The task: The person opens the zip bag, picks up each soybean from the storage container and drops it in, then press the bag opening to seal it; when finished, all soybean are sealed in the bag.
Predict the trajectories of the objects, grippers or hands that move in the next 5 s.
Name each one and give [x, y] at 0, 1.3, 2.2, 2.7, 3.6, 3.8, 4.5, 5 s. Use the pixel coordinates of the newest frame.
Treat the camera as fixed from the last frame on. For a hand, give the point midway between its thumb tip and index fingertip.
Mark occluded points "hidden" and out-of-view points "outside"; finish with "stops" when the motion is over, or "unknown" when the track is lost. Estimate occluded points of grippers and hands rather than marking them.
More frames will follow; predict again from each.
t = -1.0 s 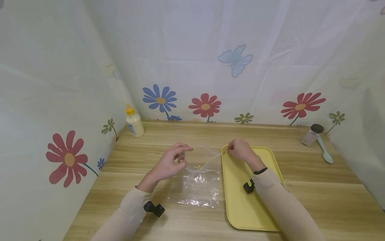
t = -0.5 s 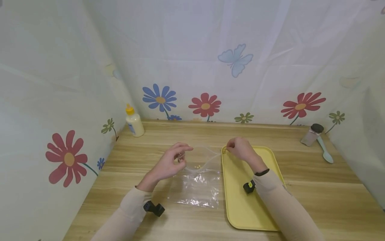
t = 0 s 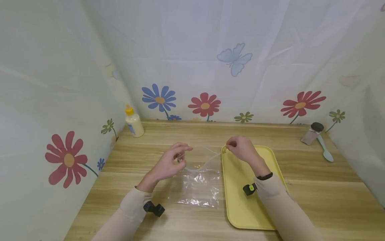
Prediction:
small yellow soybean: [226, 146] [222, 145] [214, 150] [214, 149] hidden hidden hidden hidden
right hand: [222, 145] [218, 145] [210, 151] [211, 151] [210, 150] [211, 149] [222, 140] [223, 140]

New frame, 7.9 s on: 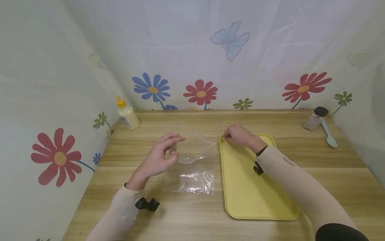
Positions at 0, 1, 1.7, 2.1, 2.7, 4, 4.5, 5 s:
small yellow soybean: [224, 138] [224, 136] [223, 133] [219, 131] [211, 133] hidden hidden hidden
right hand: [221, 138] [220, 135] [219, 132] [216, 131] [208, 134] [197, 139] [204, 134] [210, 132]

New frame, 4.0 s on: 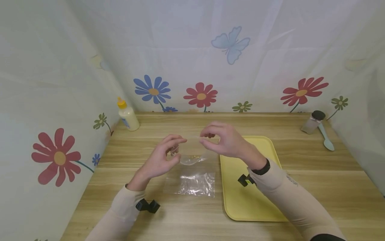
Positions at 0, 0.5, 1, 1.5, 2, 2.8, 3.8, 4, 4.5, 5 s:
right hand: [197, 140] [205, 135] [210, 134] [215, 133] [217, 134] [218, 139] stops

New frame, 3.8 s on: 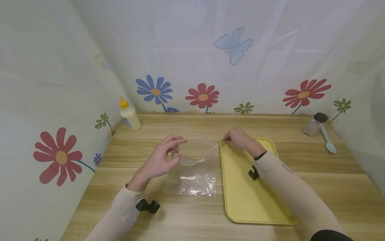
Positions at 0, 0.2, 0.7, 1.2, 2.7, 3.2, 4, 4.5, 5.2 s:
small yellow soybean: [224, 141] [224, 141] [224, 140] [224, 138] [216, 133] [208, 136] hidden hidden hidden
right hand: [221, 141] [221, 142] [221, 140] [220, 139] [212, 134] [205, 138] [203, 139] [208, 135] [212, 133]

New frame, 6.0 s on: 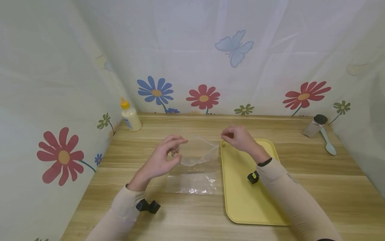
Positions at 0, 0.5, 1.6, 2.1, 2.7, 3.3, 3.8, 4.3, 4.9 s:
small yellow soybean: hidden hidden hidden [223, 144] [223, 143] [224, 142] [223, 140] [221, 138] [219, 136]
right hand: [217, 137] [218, 139] [219, 143] [220, 144] [219, 144] [220, 142] [219, 141] [217, 139] [215, 137]

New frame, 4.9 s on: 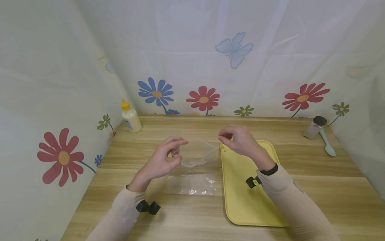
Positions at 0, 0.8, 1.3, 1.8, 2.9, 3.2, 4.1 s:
small yellow soybean: [219, 137] [211, 138] hidden hidden hidden hidden hidden
right hand: [215, 138] [207, 140] [201, 143] [202, 142] [214, 138] [215, 139] [218, 144]

